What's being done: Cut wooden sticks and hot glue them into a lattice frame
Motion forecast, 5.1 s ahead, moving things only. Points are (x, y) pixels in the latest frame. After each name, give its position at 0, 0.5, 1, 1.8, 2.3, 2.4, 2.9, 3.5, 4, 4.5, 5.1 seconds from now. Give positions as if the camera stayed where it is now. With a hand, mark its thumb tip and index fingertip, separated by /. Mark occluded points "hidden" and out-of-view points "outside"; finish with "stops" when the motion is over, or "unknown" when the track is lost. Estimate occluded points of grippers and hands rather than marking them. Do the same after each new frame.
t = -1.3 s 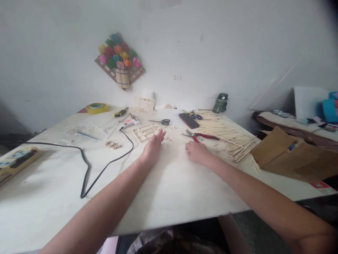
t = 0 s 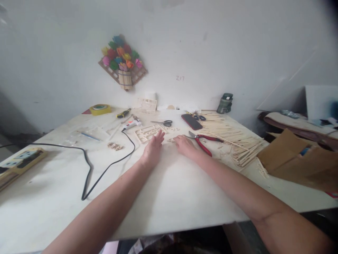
right hand: (178, 143)/(174, 142) (174, 141)/(169, 137) (171, 141)/(166, 140) (168, 140)/(165, 139) (171, 143)/(176, 148) (173, 139)/(177, 143) (178, 141)/(170, 135) (184, 153)/(193, 156) (180, 139)/(173, 138) (171, 141)/(166, 143) (169, 141)/(165, 142)

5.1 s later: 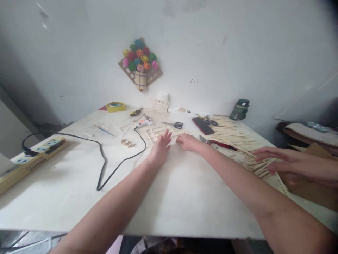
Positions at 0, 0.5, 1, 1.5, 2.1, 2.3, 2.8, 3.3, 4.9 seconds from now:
white paper wrapper: hidden hidden (257, 178) (257, 178) (264, 183) (257, 177) (223, 156) (188, 160) (184, 152)
left hand: (161, 135)/(168, 129) (162, 135)/(169, 130) (174, 133)/(178, 129) (186, 137)/(190, 132) (186, 137)/(191, 132) (185, 137)/(190, 131) (185, 139)/(196, 138) (177, 133)/(182, 135) (173, 133)/(177, 136)
right hand: (179, 143)/(175, 143) (182, 143)/(176, 142) (196, 144)/(195, 146) (240, 164)/(239, 167) (258, 182)/(259, 184) (259, 176)/(258, 179) (216, 159)/(217, 160) (185, 161)/(191, 164) (189, 154)/(187, 154)

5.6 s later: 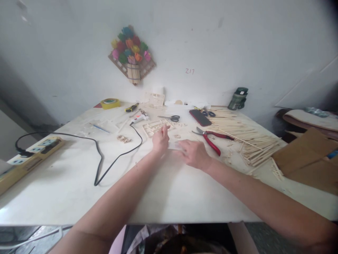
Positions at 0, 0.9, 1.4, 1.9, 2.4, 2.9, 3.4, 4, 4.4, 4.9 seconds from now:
white paper wrapper: (176, 146) (219, 179) (239, 190) stops
small white paper strip: hidden hidden (172, 145) (172, 145) (173, 144) (172, 144) (173, 145) (176, 128) (161, 138) (159, 137)
right hand: (177, 149)/(178, 144) (222, 170)/(227, 173) (191, 148)/(189, 148) (172, 148)/(171, 149) (176, 146)/(178, 146) (179, 145)/(178, 140) (175, 148)/(174, 146) (182, 122)/(179, 123) (166, 133)/(165, 136) (165, 133)/(163, 136)

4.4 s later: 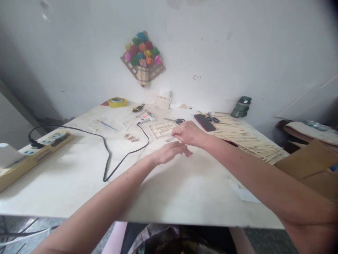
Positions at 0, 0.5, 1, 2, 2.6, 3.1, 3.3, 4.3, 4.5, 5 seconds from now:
small white paper strip: (170, 139) (169, 138) (176, 137) (178, 137) (178, 137) (178, 138) (179, 137) (169, 140) (168, 142) (167, 145)
left hand: (186, 148)/(194, 156) (180, 145)/(184, 153) (171, 136)/(178, 143) (172, 139)/(178, 147) (175, 142)/(179, 148) (175, 142)/(179, 148) (175, 143)/(178, 149) (175, 147)/(179, 149) (175, 146)/(178, 149) (175, 144)/(175, 148)
right hand: (176, 135)/(174, 138) (175, 134)/(172, 137) (178, 135)/(176, 134) (180, 136)/(180, 133) (182, 139)/(175, 135) (183, 139)/(176, 136) (181, 137)/(176, 132) (170, 137)/(165, 138) (169, 139)/(165, 140) (169, 143)/(165, 146)

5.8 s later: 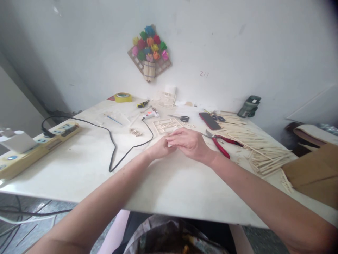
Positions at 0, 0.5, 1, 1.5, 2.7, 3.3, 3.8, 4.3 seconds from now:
small white paper strip: (170, 145) hidden hidden hidden hidden hidden hidden (214, 211)
left hand: (179, 147)/(183, 143) (177, 155)/(184, 146) (179, 151)/(189, 142) (181, 155)/(192, 150) (191, 164)/(193, 165) (195, 166)/(210, 162) (189, 139)/(199, 132) (190, 138)/(195, 128)
right hand: (175, 143)/(168, 146) (175, 147)/(168, 148) (183, 152)/(172, 150) (192, 149)/(184, 148) (189, 153)/(190, 153) (195, 155)/(187, 146) (191, 142)/(184, 140) (195, 140)/(191, 141)

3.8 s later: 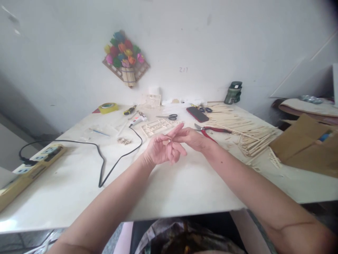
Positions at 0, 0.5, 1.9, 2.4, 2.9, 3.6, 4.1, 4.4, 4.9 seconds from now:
left hand: (171, 138)/(183, 129) (173, 137)/(179, 126) (182, 145)/(191, 128) (178, 144)/(186, 128) (174, 138)/(176, 122) (181, 140)/(182, 127) (180, 144)/(181, 126) (178, 147)/(184, 129) (173, 142)/(181, 126)
right hand: (173, 141)/(168, 140) (178, 138)/(176, 140) (216, 168)/(216, 170) (177, 145)/(174, 152) (179, 140)/(178, 138) (175, 143)/(176, 148) (179, 144)/(183, 151) (183, 146)/(180, 147) (183, 140)/(178, 135)

